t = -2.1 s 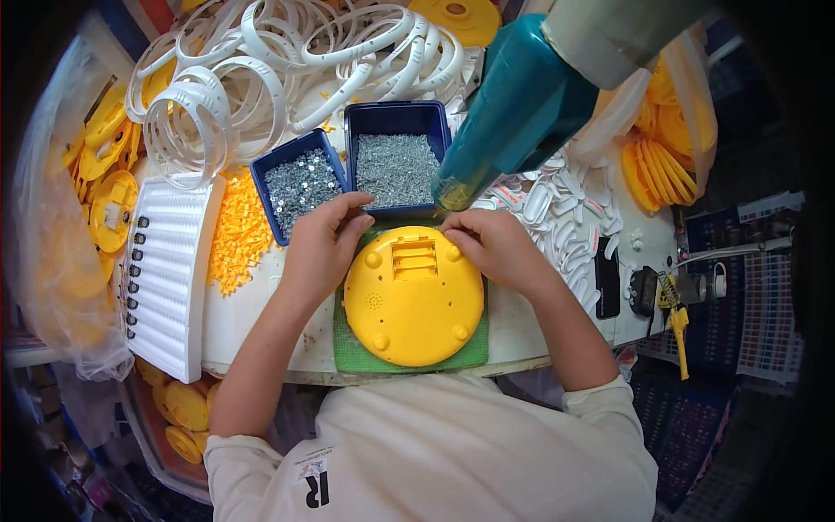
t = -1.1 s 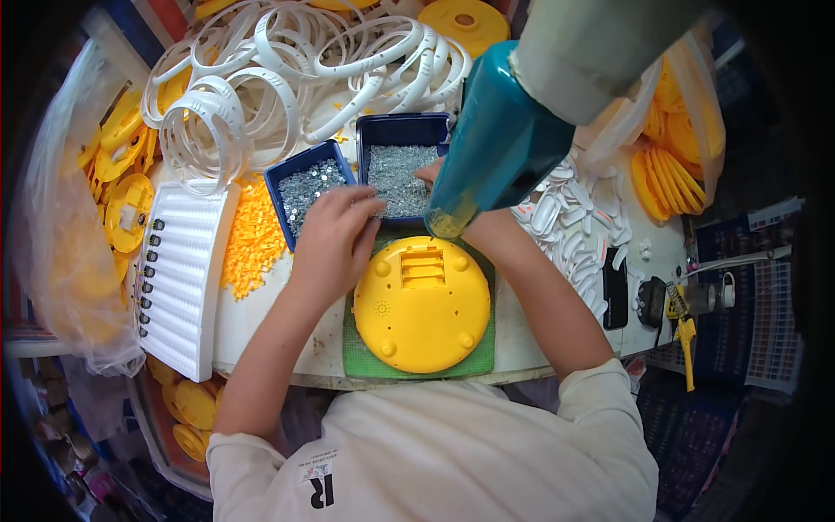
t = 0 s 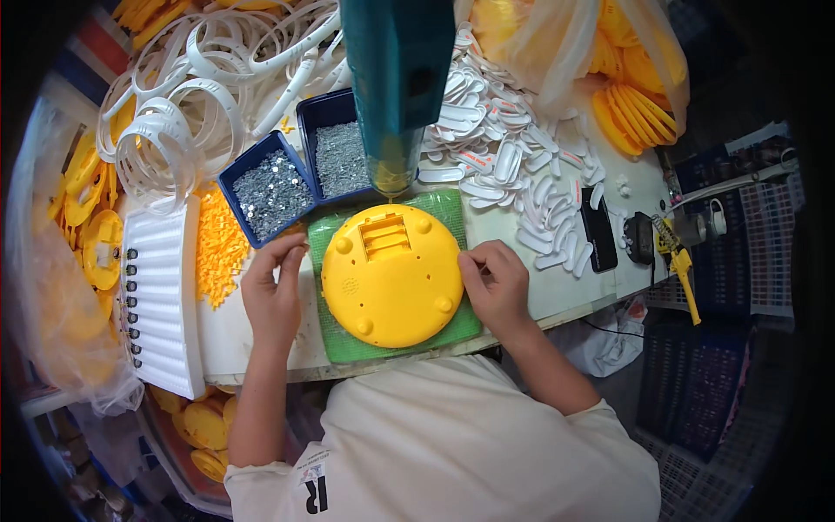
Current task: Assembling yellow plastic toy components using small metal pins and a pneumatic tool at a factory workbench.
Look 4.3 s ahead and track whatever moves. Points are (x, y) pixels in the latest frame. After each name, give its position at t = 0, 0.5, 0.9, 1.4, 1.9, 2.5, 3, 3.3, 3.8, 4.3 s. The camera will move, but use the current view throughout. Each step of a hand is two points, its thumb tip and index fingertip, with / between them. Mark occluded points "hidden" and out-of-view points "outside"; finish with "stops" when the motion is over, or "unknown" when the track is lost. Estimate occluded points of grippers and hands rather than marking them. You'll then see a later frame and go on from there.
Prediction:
left hand: (296, 250)/(297, 236) (322, 281)/(322, 272) (328, 284)/(325, 271) (333, 182)/(333, 166) (340, 165)/(338, 158) (352, 325)/(346, 320) (367, 347)/(364, 343) stops
right hand: (464, 257)/(468, 258) (397, 163)/(392, 152) (370, 160)/(372, 155) (420, 177)/(424, 171) (459, 324)/(461, 318) (452, 325)/(456, 317) (450, 326)/(459, 317) (448, 334)/(459, 323) stops

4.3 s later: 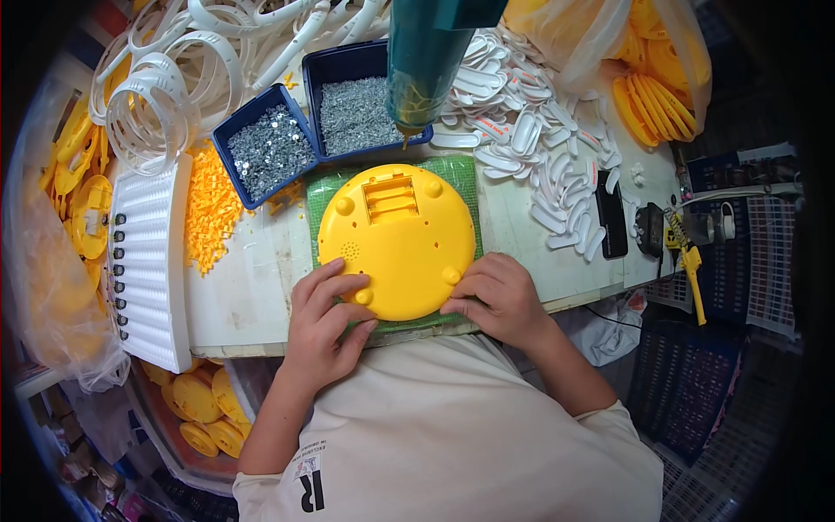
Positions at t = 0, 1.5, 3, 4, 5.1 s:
teal powered screwdriver: (433, 50) (544, 154) (447, 279) (384, 197) (400, 135)
left hand: (368, 325)/(365, 317) (406, 214)/(379, 168) (412, 211)/(388, 170) (367, 251)/(328, 209) (380, 209)/(356, 164)
right hand: (446, 311)/(464, 297) (607, 169)/(455, 112) (394, 288)/(336, 281) (360, 226)/(285, 230) (412, 133)/(319, 132)

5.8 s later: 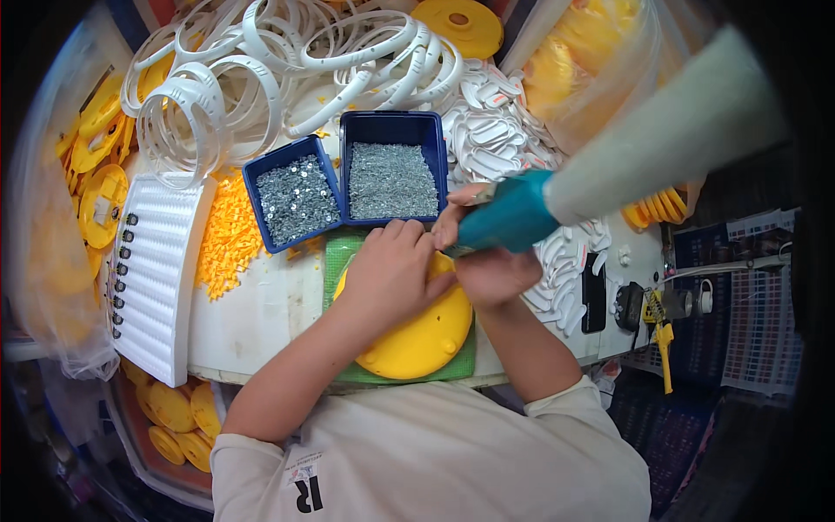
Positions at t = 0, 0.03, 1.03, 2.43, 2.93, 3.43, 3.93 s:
round yellow toy with battery compartment: (404, 313) (404, 313) (404, 313) (404, 313) (404, 313) (404, 313) (414, 291)
teal powered screwdriver: (509, 215) (503, 212) (552, 294) (511, 395) (446, 430) (445, 398) (566, 160)
left hand: (450, 277)/(432, 247) (449, 276)/(431, 246) (465, 332)/(459, 299) (435, 359)/(452, 318) (378, 367)/(395, 319) (383, 363)/(399, 323) (399, 358)/(397, 306)
right hand: (540, 244)/(463, 185) (537, 242)/(460, 185) (570, 324)/(505, 254) (535, 411)/(465, 350) (464, 423)/(383, 372) (391, 390)/(377, 369) (573, 203)/(507, 139)

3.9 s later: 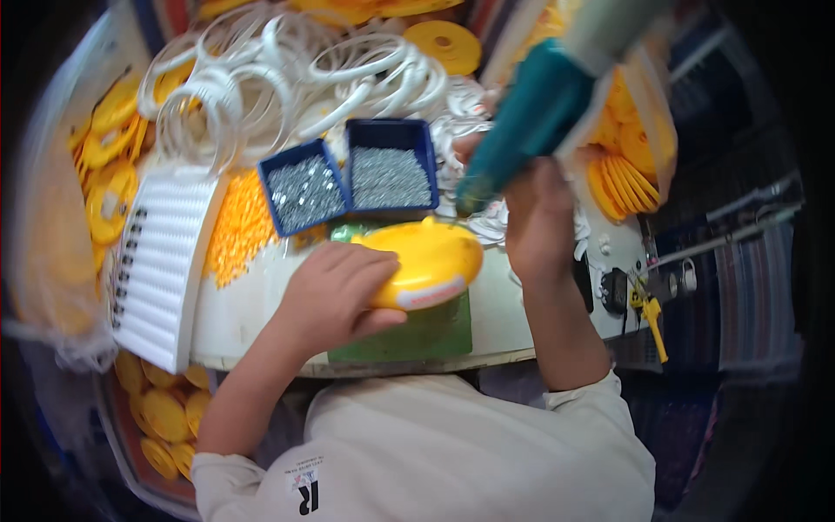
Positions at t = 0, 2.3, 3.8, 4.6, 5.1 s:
round yellow toy with battery compartment: (415, 265) (195, 451) hidden hidden hidden
teal powered screwdriver: (528, 124) (495, 114) stops
yellow toy shell with speaker and wires: (111, 205) (111, 205) (115, 203) (180, 214) (407, 314)
left hand: (403, 329)/(401, 276) (198, 466)/(202, 466) (127, 227)/(126, 221) (147, 285)/(137, 277) (306, 302)/(318, 277)
right hand: (538, 154)/(485, 123) (340, 347)/(324, 342) (318, 346)/(316, 342) (355, 272)/(331, 296) (449, 279)/(433, 271)

